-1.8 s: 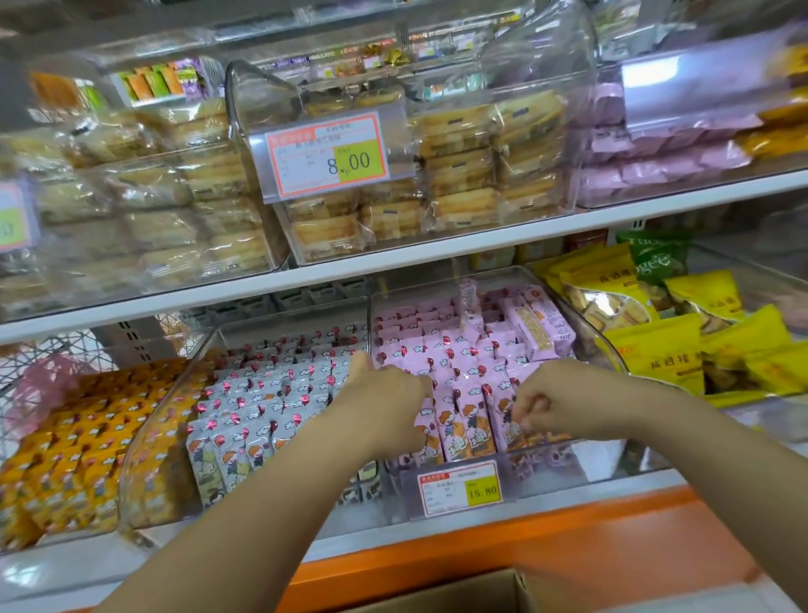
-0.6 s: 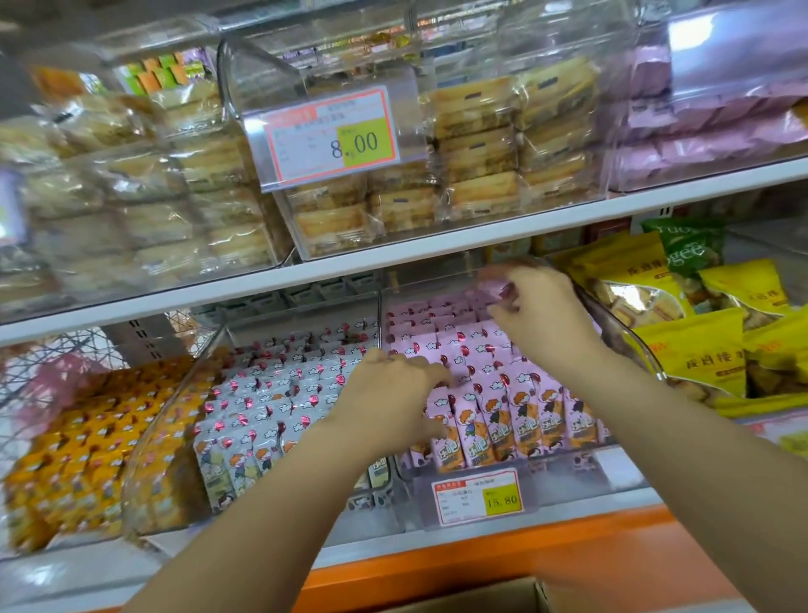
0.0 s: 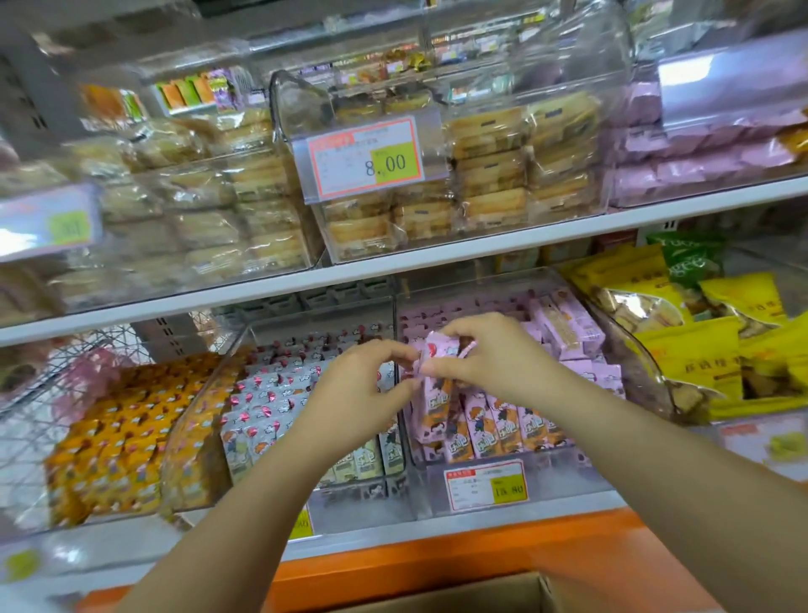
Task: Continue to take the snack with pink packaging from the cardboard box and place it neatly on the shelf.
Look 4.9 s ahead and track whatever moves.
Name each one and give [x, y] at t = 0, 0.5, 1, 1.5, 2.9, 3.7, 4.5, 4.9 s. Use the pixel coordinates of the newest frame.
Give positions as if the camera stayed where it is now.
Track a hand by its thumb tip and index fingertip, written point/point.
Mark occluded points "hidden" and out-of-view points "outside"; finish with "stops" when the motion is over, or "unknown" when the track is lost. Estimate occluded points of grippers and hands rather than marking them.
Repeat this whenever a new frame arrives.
pink snack packet: [436, 383] [425, 417] hidden hidden hidden hidden hidden hidden
pink snack packet: [557, 327] [557, 327] [557, 327] [569, 339] [548, 358] [573, 399] [591, 406] [574, 432]
pink snack packet: [582, 322] [582, 322] [580, 320] [591, 344] [599, 340] [627, 396] [632, 412] [612, 430]
left hand: [417, 377]/[424, 354] [412, 385]/[423, 375] [543, 352]/[550, 327] [565, 345]/[576, 319] [582, 391]/[578, 328] [592, 402]/[570, 357] [606, 421]/[591, 366] [521, 532]/[532, 519]
right hand: [417, 362]/[428, 337] [416, 409]/[414, 369] [590, 324]/[575, 304] [603, 345]/[565, 312] [593, 353]/[615, 302] [623, 381]/[593, 351] [622, 427]/[599, 376] [570, 541]/[544, 516]

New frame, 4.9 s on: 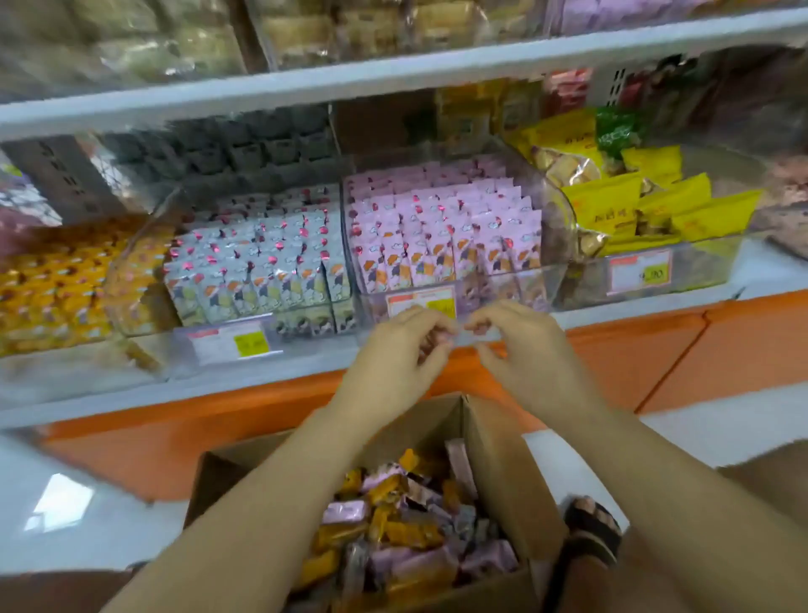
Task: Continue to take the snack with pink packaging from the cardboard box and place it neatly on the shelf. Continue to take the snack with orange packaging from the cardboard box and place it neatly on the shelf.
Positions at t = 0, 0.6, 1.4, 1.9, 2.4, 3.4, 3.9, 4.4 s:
bunch of orange snack packets: hidden hidden hidden hidden hidden [362, 553] [362, 593] [350, 506]
left hand: [446, 338]/[455, 330] [312, 510]/[314, 493] [328, 571]/[328, 529] [327, 588]/[334, 526] [335, 573]/[340, 525] [339, 591]/[344, 556] [327, 610]/[347, 560] [324, 527]/[317, 482]
right hand: [483, 347]/[466, 330] [398, 507]/[394, 488] [392, 502]/[393, 452] [403, 518]/[396, 478] [377, 504]/[375, 486] [401, 567]/[392, 546] [416, 599]/[411, 573] [375, 533]/[385, 513]

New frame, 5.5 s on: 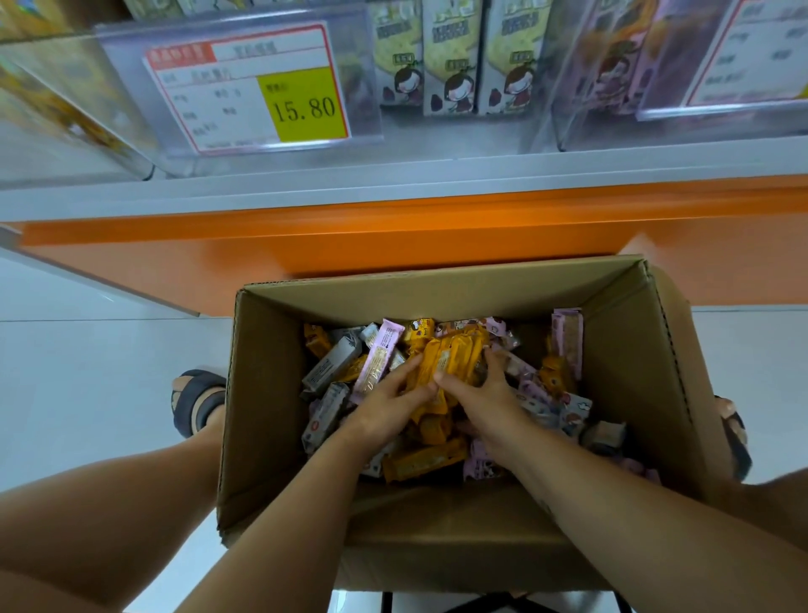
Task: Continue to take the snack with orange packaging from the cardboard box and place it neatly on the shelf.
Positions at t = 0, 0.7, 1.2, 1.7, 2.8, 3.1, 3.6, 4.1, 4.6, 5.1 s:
bunch of orange snack packets: [447, 367] [478, 392] hidden hidden hidden hidden hidden hidden hidden hidden
left hand: [435, 381]/[422, 350] [497, 416]/[446, 326] unknown
right hand: [433, 370]/[484, 342] [469, 385]/[516, 298] unknown

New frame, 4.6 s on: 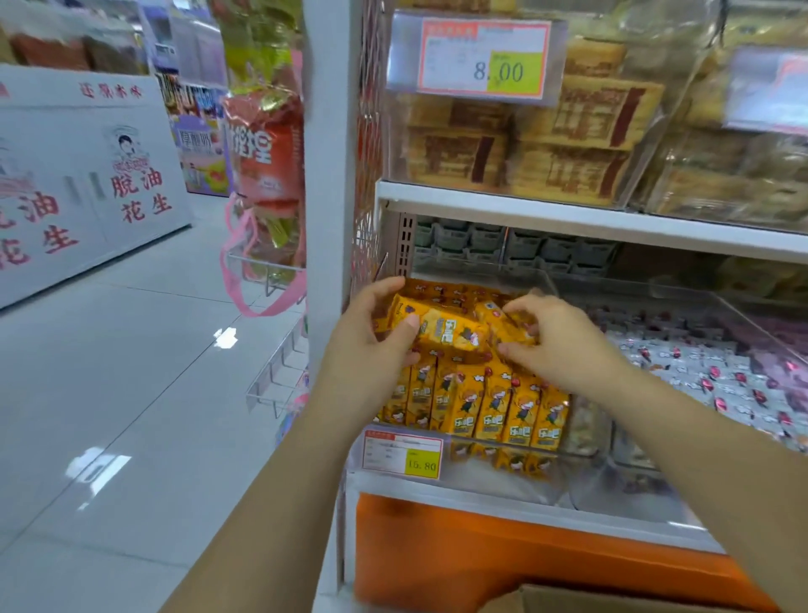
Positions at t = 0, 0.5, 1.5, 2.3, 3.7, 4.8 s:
orange snack packet: [438, 329] [423, 302] [415, 389] hidden hidden hidden
orange snack packet: [504, 326] [483, 305] [514, 341] [470, 348] [462, 339] [410, 372]
left hand: [411, 308]/[408, 272] [422, 318]/[409, 311] [418, 383]/[406, 357] [445, 344]/[429, 316] [464, 324]/[453, 311] [427, 369]/[399, 317]
right hand: [493, 341]/[496, 307] [480, 316]/[500, 274] [500, 345]/[504, 314] [488, 353]/[483, 325] [480, 376]/[478, 383] [464, 499]/[481, 462]

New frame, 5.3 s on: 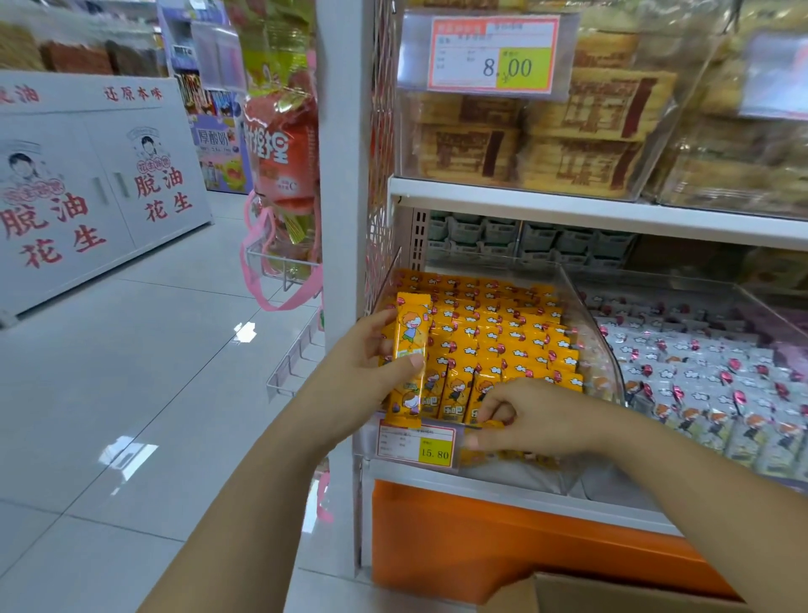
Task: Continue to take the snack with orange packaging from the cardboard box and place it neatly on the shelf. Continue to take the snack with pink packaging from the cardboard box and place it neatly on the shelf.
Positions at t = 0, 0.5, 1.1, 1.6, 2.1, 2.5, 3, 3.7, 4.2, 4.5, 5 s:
orange snack packet: [408, 358] [371, 356] [363, 358] [390, 354] [513, 364] [534, 371] [471, 381] [492, 405] hidden hidden hidden
orange snack packet: [486, 436] [445, 381] [409, 386] [424, 385] hidden hidden hidden hidden hidden hidden hidden
left hand: [422, 353]/[402, 305] [377, 356]/[382, 313] [368, 360]/[373, 317] [400, 360]/[384, 328] [445, 346]/[457, 318] [464, 389]/[468, 344] [435, 391]/[442, 353] [479, 360]/[484, 334] [682, 602]/[694, 594] outside outside
right hand: [458, 440]/[468, 420] [441, 379]/[436, 353] [398, 374]/[393, 347] [395, 338]/[395, 292] [513, 353]/[507, 311] [531, 354]/[530, 314] [471, 375]/[461, 342] [521, 407]/[508, 387] outside outside outside

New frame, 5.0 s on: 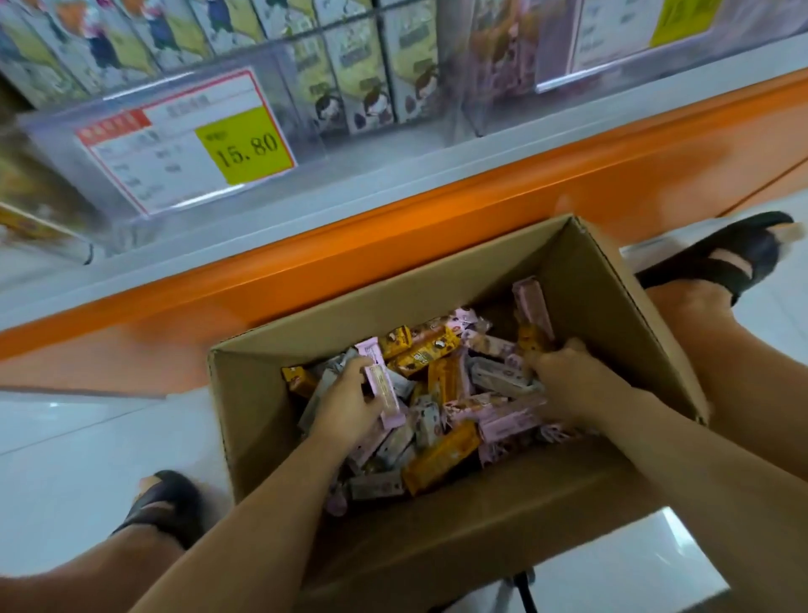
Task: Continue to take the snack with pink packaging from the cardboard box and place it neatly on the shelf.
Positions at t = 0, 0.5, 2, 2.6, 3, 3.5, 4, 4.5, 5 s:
bunch of pink snack packets: hidden [482, 365] [441, 386] [430, 349] [430, 350] [429, 354] [430, 355] [425, 359] [419, 360]
left hand: [380, 393]/[372, 359] [424, 401]/[425, 367] [418, 380]/[409, 373] [412, 340]/[399, 341] [372, 388]/[383, 388] [398, 435]/[394, 407] [397, 445]/[391, 400] [367, 434]/[374, 393] [403, 372]/[388, 351]
right hand: [534, 393]/[523, 372] [502, 374]/[508, 341] [455, 417]/[469, 375] [443, 351]/[452, 325] [450, 332]/[463, 316] [440, 363]/[459, 332] [436, 366]/[458, 335] [440, 373]/[457, 327] [434, 368]/[458, 314]

